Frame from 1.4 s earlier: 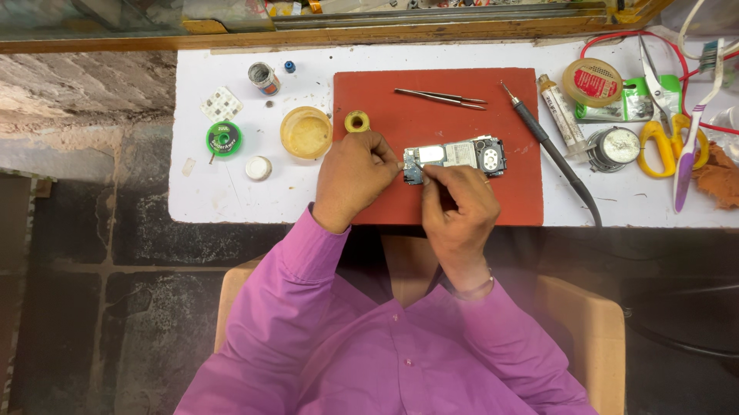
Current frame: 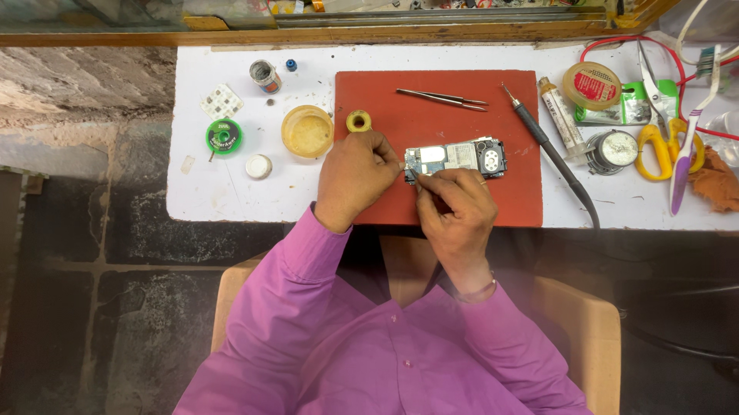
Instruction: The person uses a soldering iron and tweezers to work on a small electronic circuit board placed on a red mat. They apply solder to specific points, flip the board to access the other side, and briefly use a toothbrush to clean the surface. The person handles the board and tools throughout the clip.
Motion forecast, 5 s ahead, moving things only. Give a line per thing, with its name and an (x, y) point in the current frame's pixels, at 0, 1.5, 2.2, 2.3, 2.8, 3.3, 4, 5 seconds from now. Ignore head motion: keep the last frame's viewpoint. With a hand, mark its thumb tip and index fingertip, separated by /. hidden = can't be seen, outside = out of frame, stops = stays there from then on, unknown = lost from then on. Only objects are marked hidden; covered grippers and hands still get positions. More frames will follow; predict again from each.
dark grey soldering iron: (539, 137) (539, 137) (539, 137) (539, 137) (539, 137) (534, 141) (486, 212) (546, 255)
small thin metal blade: (412, 172) (410, 173) (509, 80) (524, 66) (522, 71) stops
left hand: (393, 162)/(390, 165) (392, 162)/(388, 165) (416, 180)/(399, 138) (419, 184)/(406, 139) (412, 185)/(407, 144) (409, 186)/(396, 138) (524, 236)/(530, 235) (389, 176)/(383, 179)
right hand: (422, 184)/(421, 178) (423, 188)/(419, 179) (528, 106)/(539, 103) (533, 77)/(543, 71) (543, 81)/(554, 73) (552, 175)/(575, 164) (519, 272)/(531, 270) (544, 271)/(562, 247)

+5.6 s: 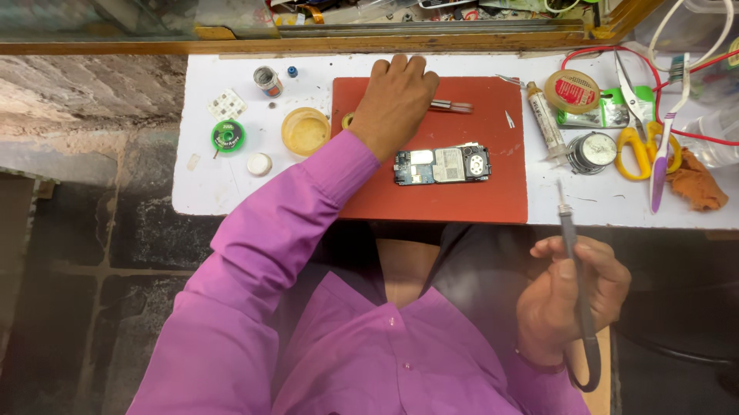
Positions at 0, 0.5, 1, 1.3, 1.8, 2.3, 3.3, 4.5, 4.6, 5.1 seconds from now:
dark grey soldering iron: (573, 251) (474, 215) (456, 215) (525, 207) (529, 213) (516, 207) (509, 196) stops
metal tweezers: (435, 104) (412, 214) (363, 203) (345, 166) (353, 164) stops
left hand: (410, 98)/(420, 90) (395, 224)/(397, 210) (389, 209)/(389, 197) (368, 174)/(366, 162) (373, 172)/(372, 162) stops
right hand: (570, 259)/(585, 247) (446, 227)/(466, 215) (429, 213)/(447, 201) (486, 201)/(515, 190) (494, 211)/(520, 203) (481, 205)/(506, 196) (470, 194)/(496, 184) stops

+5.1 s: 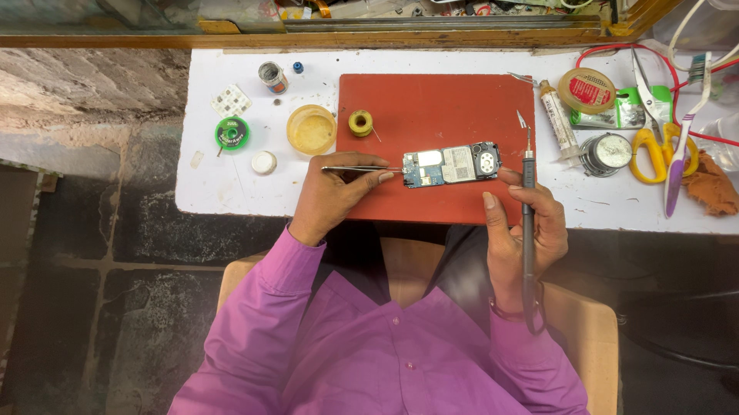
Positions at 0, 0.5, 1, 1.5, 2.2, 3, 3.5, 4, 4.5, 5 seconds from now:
dark grey soldering iron: (529, 203) (522, 199) (502, 204) (481, 223) (476, 215) (470, 206) stops
right hand: (486, 198)/(514, 189) (482, 193)/(508, 181) (471, 201)/(488, 186) (454, 207)/(458, 191) (446, 201)/(453, 187) (440, 191)/(443, 180) stops

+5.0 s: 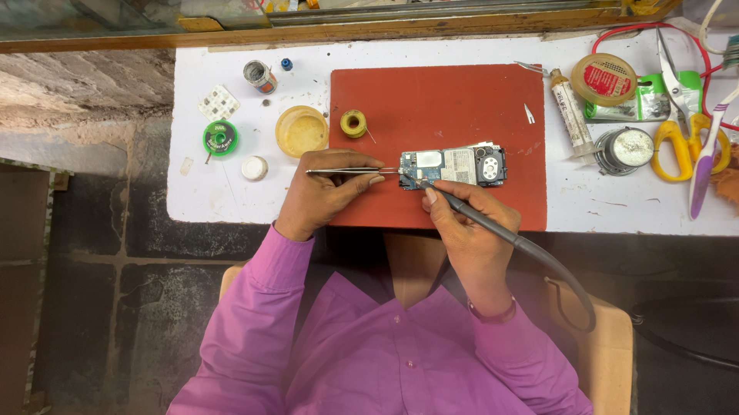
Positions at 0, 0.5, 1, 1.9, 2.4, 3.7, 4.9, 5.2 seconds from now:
dark grey soldering iron: (468, 211) (469, 212) (481, 216) (475, 217) (481, 216) (478, 190) stops
right hand: (433, 194)/(436, 182) (433, 196)/(435, 183) (454, 194)/(459, 187) (444, 200)/(454, 187) (447, 202)/(455, 188) (443, 182)/(444, 172) stops

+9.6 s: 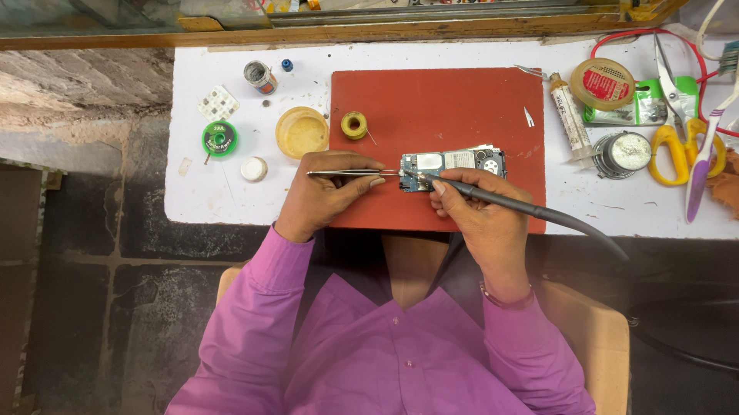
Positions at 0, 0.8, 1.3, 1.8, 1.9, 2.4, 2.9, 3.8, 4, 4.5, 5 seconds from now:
dark grey soldering iron: (477, 193) (441, 165) (442, 165) (450, 165) (468, 173) (473, 198) stops
right hand: (442, 183)/(443, 172) (405, 156)/(409, 146) (404, 156)/(407, 146) (421, 159)/(423, 148) (439, 164)/(441, 154) (439, 191)/(444, 178) stops

